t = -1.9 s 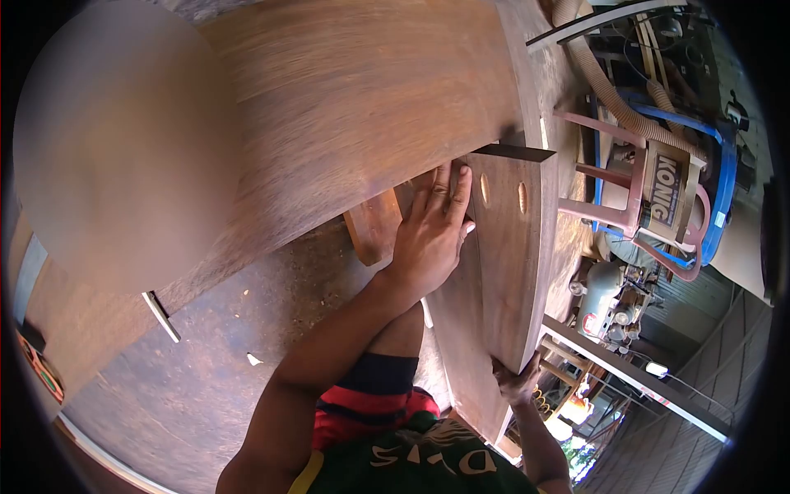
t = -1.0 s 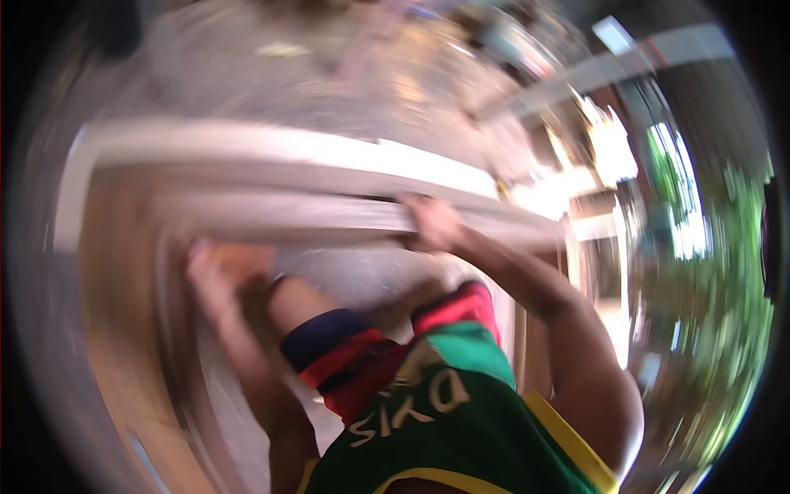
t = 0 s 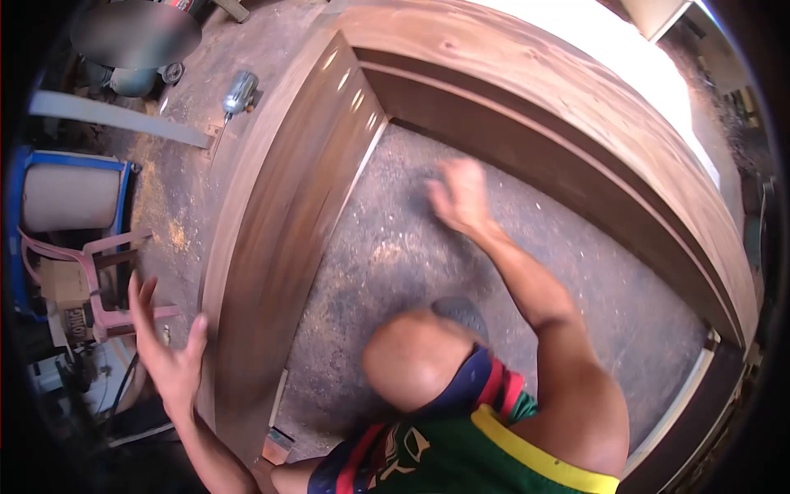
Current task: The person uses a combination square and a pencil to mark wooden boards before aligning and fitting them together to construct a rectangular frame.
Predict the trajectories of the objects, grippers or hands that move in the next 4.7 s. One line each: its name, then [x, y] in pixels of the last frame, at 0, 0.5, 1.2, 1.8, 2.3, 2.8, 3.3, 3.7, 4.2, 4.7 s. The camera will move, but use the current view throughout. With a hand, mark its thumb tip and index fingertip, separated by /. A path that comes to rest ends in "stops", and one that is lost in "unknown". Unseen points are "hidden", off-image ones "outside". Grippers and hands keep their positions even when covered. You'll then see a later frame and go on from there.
long brown wooden board with pocket holes: [253, 216] [274, 166] [257, 183] [259, 180] [258, 181] [258, 182] [254, 189] [252, 196] [251, 200] [248, 201]
left hand: [198, 319]/[136, 273] [281, 166]/[273, 143] [278, 174]/[262, 156] [280, 170]/[267, 150] [279, 167]/[270, 148] [296, 149]/[283, 134] [289, 156]/[290, 140] [281, 160]/[284, 147] stops
right hand: [433, 186]/[438, 166] [502, 209]/[504, 202] [500, 204]/[501, 199] [498, 208]/[505, 192] [497, 207]/[504, 192] [500, 209]/[507, 198] [496, 211]/[503, 196] stops

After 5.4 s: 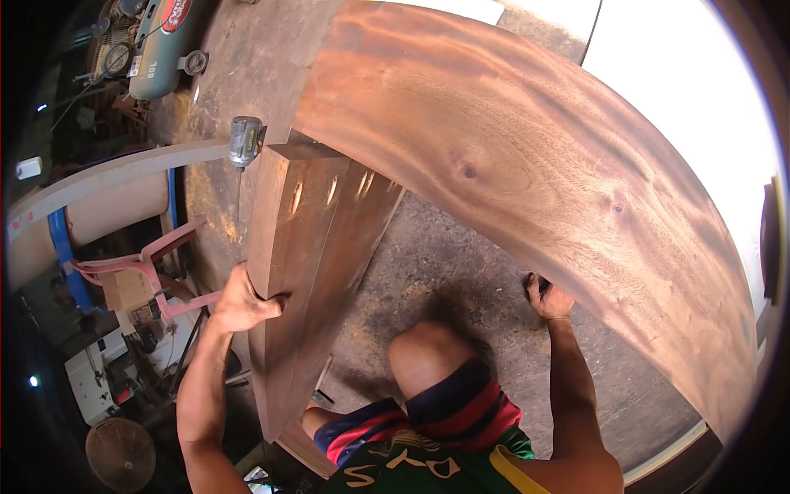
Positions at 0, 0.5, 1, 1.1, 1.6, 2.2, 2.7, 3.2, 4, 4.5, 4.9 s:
long brown wooden board with pocket holes: [276, 282] [276, 281] [273, 279] [275, 279] [274, 274] [336, 284] [269, 358] [269, 358] [273, 359] [272, 369] [270, 370]
left hand: [280, 303]/[286, 275] [278, 302]/[285, 273] [280, 304]/[287, 277] [283, 303]/[290, 274] [288, 301]/[289, 266] [285, 294]/[257, 250] [268, 448]/[263, 451] [303, 418]/[304, 422] [299, 425]/[298, 426] [273, 442]/[282, 439] [273, 442]/[282, 443]
right hand: [531, 278]/[545, 261] [534, 278]/[546, 263] [534, 276]/[542, 262] [534, 277]/[542, 263] [530, 281]/[551, 259] [521, 285]/[545, 263] [314, 382]/[323, 354] [274, 442]/[259, 437] [277, 441]/[272, 427] stops

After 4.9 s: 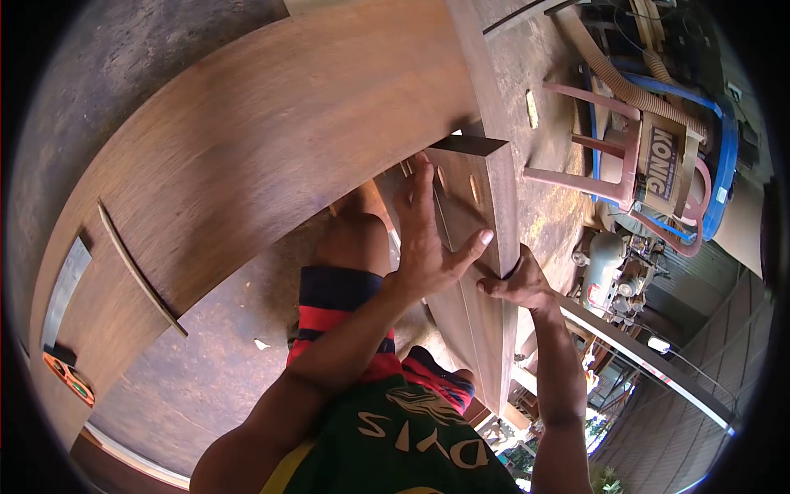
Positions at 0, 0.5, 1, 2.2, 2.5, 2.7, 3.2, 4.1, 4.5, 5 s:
long brown wooden board with pocket holes: [492, 272] [488, 267] [484, 265] [461, 259] [460, 262] [455, 282] [450, 268] [447, 294] [528, 309] [576, 409]
left hand: [487, 234]/[426, 163] [470, 225]/[422, 165] [471, 227]/[428, 163] [482, 235]/[437, 171] [488, 235]/[437, 172] [505, 258]/[454, 201] [496, 348]/[533, 337] [498, 400]/[514, 383] [535, 451]/[548, 445] [567, 492]/[584, 488]
right hand: [482, 287]/[492, 241] [483, 288]/[499, 242] [485, 287]/[499, 238] [492, 288]/[506, 228] [491, 291]/[496, 233] [514, 316]/[525, 249] [510, 380]/[545, 371] [488, 419]/[485, 410] [517, 471]/[530, 451] outside

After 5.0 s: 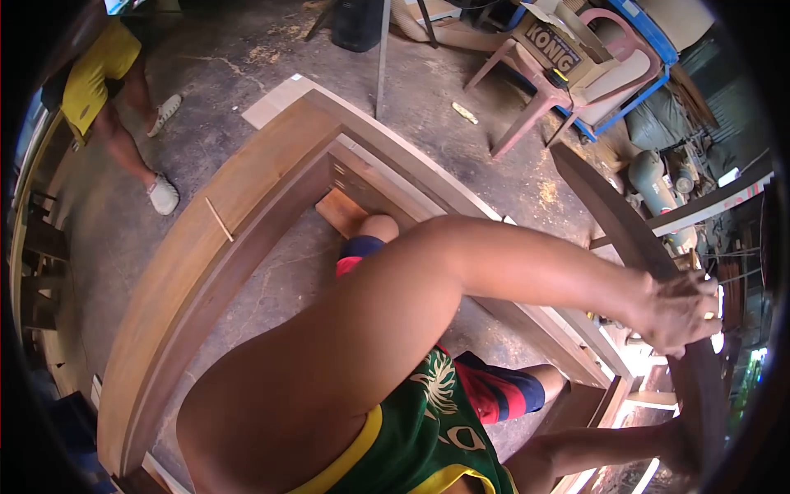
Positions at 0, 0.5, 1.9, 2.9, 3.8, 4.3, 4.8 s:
long brown wooden board with pocket holes: [673, 296] hidden [501, 279] [417, 195] [408, 188] stops

